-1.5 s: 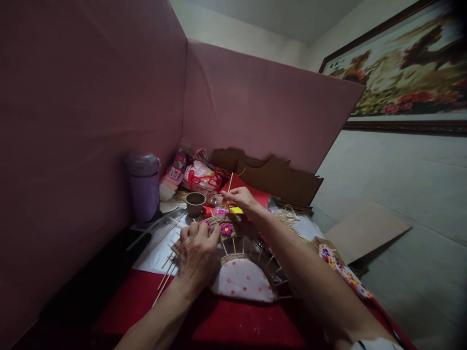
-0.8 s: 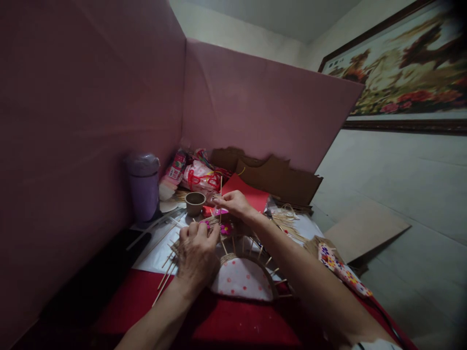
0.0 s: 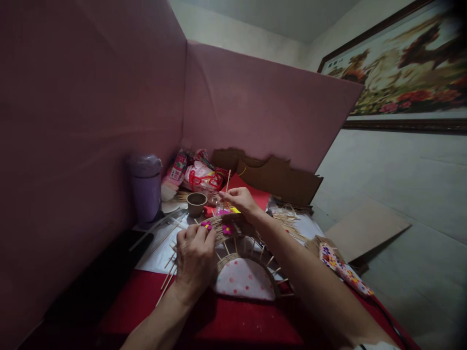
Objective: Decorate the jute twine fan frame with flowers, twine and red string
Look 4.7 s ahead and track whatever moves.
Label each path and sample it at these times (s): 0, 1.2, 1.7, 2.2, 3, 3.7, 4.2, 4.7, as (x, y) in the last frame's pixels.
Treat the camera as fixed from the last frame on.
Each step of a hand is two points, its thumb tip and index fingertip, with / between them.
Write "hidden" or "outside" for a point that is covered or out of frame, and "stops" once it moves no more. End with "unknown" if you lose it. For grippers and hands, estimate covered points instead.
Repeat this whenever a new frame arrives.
thin wooden stick: (227, 189) (244, 215) (237, 233) (235, 233) (253, 221) (216, 252) stops
left hand: (212, 239)/(217, 236) (209, 239)/(212, 240) (206, 238)/(208, 239) (204, 238)/(206, 237) (206, 238)/(209, 239) stops
right hand: (217, 191)/(221, 203) (229, 220)/(227, 219) (228, 231)/(225, 227) (227, 231)/(223, 229) (240, 221)/(233, 221) (221, 245)/(210, 236) (220, 245)/(211, 232) (222, 243)/(212, 231)

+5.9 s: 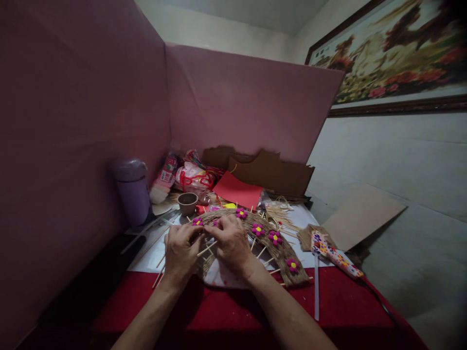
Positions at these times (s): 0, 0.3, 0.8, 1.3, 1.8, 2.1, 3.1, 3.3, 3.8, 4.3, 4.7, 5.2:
left hand: (201, 233)/(205, 231) (201, 231)/(202, 231) (203, 230)/(201, 234) (205, 228)/(201, 237) (199, 233)/(202, 228) (199, 232)/(200, 236) (194, 227)/(191, 235) (196, 228)/(192, 238) (188, 231)/(191, 233) stops

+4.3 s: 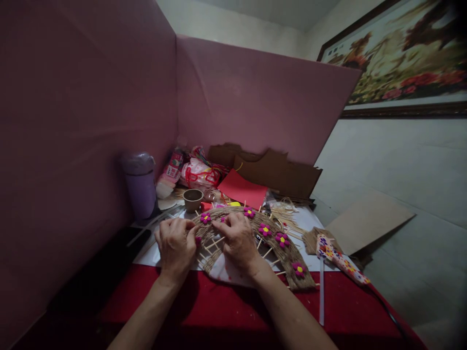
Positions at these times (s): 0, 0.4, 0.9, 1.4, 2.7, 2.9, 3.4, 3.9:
thin wooden stick: (216, 242) (216, 243) (216, 245) (216, 247) (212, 251) (214, 252) (204, 257) (203, 259)
left hand: (195, 226)/(194, 230) (192, 228)/(196, 228) (192, 227)/(193, 229) (192, 227)/(194, 230) (191, 228)/(193, 231) (191, 229)/(194, 232) (190, 227)/(194, 232) (183, 234)/(192, 230)
right hand: (222, 232)/(211, 222) (222, 233)/(212, 222) (222, 235)/(212, 223) (218, 235)/(210, 225) (216, 237)/(208, 225) (216, 237)/(206, 224) (206, 239)/(200, 229) (206, 240)/(197, 229)

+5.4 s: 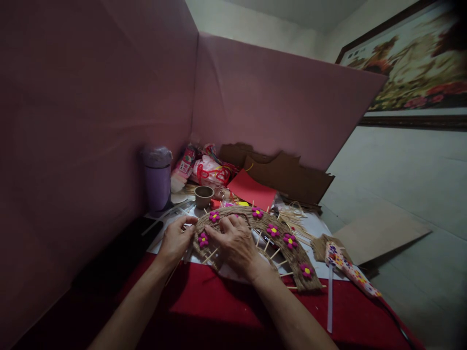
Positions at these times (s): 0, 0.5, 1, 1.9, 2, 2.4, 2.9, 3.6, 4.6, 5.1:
thin wooden stick: (212, 255) (210, 254) (208, 254) (208, 256) (209, 255) (209, 258) (206, 257) (208, 256) (235, 237) (233, 235)
right hand: (213, 237)/(206, 226) (211, 237)/(203, 224) (206, 237)/(202, 227) (208, 239)/(202, 227) (208, 238)/(202, 228) (206, 239)/(201, 232) (204, 238)/(200, 231) (204, 239)/(200, 231) (225, 233)/(223, 236) (224, 233)/(220, 236)

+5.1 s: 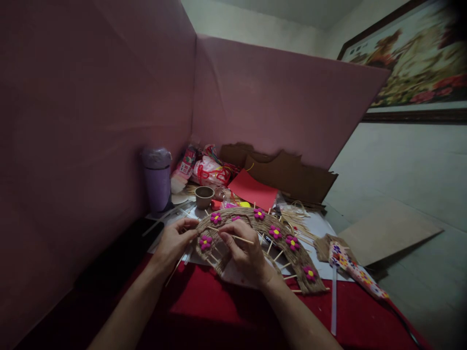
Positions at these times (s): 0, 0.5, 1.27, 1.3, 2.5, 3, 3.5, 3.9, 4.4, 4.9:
thin wooden stick: (232, 235) (232, 239) (232, 251) (233, 251) (221, 240) (225, 240) (228, 239) (224, 240) (224, 240) (230, 231)
right hand: (223, 234)/(219, 236) (223, 236)/(218, 239) (221, 243)/(214, 247) (222, 243)/(215, 246) (229, 264)/(218, 249) (232, 263)/(222, 247) (235, 260)/(225, 245) (234, 264)/(221, 248) (235, 261)/(222, 246) (236, 252)/(227, 235)

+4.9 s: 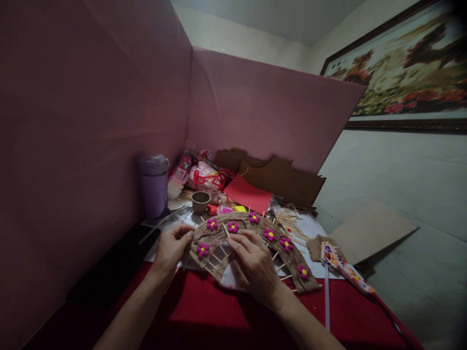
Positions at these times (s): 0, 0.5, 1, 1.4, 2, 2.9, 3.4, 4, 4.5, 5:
thin wooden stick: (228, 235) (230, 237) (219, 246) (211, 245) (209, 248) (203, 254) (254, 244) (248, 232) stops
right hand: (235, 255)/(226, 240) (235, 258)/(225, 243) (230, 266)/(218, 254) (218, 268)/(208, 254) (217, 269)/(207, 258) (211, 272)/(200, 266) (253, 253)/(245, 239) (251, 249)/(243, 235) stops

